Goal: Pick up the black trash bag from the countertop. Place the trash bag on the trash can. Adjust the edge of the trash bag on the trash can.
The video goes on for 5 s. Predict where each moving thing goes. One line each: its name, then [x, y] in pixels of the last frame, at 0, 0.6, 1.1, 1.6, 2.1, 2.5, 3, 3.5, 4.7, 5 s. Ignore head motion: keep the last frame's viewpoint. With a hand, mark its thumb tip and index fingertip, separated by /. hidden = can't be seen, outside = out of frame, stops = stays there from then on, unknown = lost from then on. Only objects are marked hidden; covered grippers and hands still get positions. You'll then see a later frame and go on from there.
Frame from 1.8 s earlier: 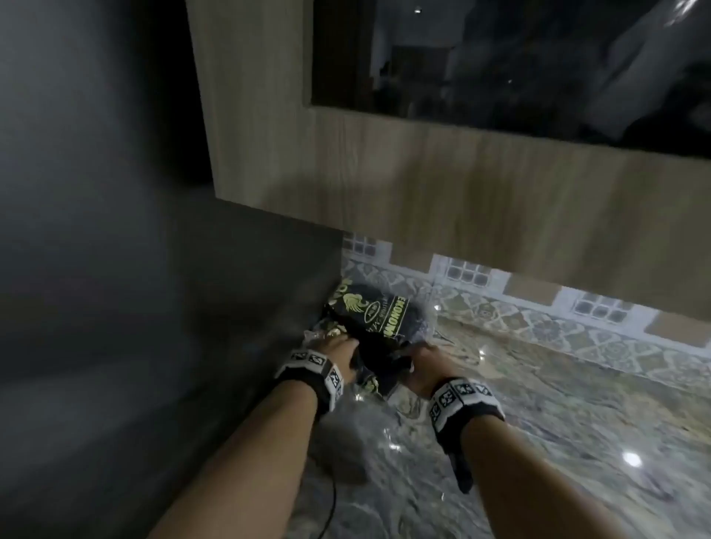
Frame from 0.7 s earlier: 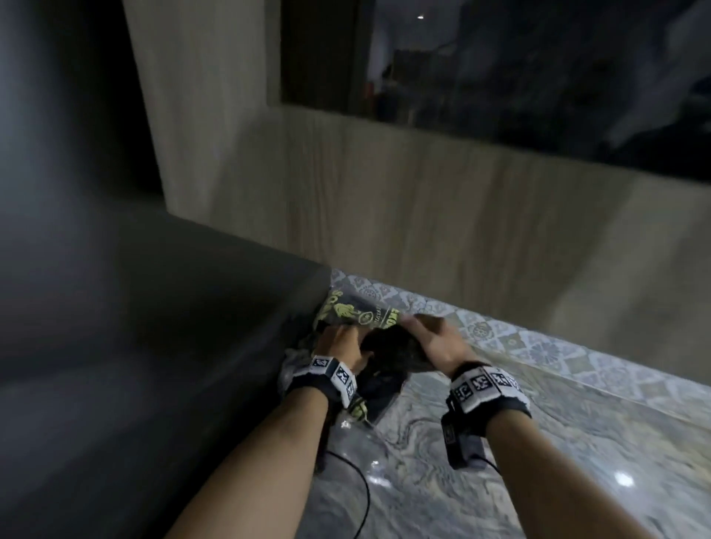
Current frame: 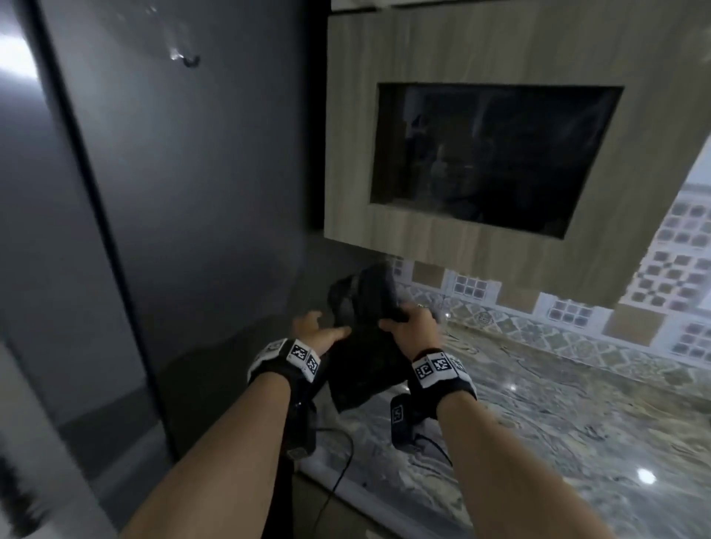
black trash bag: [364, 339] [355, 326] [358, 443] [346, 393] [279, 405] [314, 466] [298, 513] outside outside outside
left hand: [353, 326]/[328, 319] [318, 317]/[296, 319] [342, 326]/[312, 317] [302, 311]/[303, 310] [220, 326]/[223, 298] [197, 417]/[203, 368] [239, 507]/[231, 509] outside outside outside
right hand: [383, 323]/[385, 318] [430, 303]/[417, 300] [397, 306]/[397, 302] [369, 363]/[364, 319] [353, 416]/[349, 369] [377, 408]/[377, 399] [351, 468]/[344, 459] outside/[328, 536] outside outside

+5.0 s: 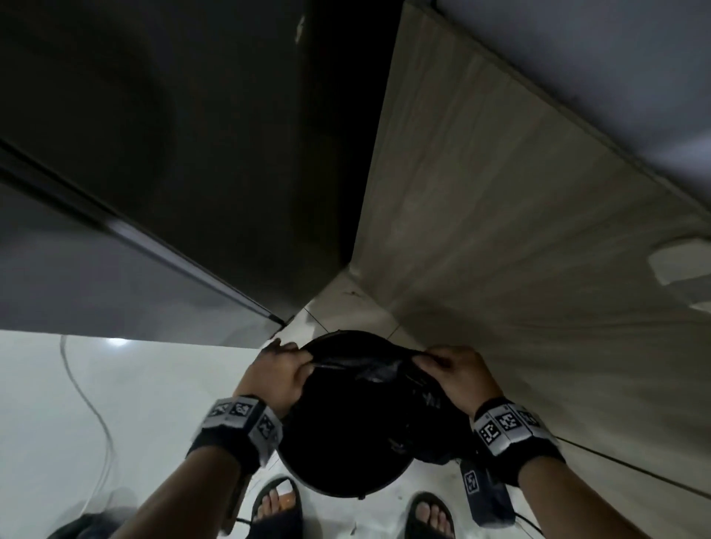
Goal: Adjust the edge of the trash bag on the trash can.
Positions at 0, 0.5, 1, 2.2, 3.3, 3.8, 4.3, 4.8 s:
black trash bag: [372, 395] [350, 359] [359, 389] [346, 374] [336, 392] [343, 396] [349, 401] [349, 402]
left hand: [310, 371]/[307, 376] [301, 324]/[303, 332] [285, 361]/[296, 336] [297, 484]/[309, 460] [272, 424]/[266, 429] [272, 351]/[271, 333] [307, 357]/[295, 317] [298, 420]/[288, 392]
right hand: [414, 357]/[427, 378] [405, 313]/[411, 333] [418, 348]/[427, 327] [422, 443]/[419, 447] [418, 369]/[417, 347] [400, 345]/[405, 326] [393, 344]/[408, 324] [403, 402]/[417, 391]

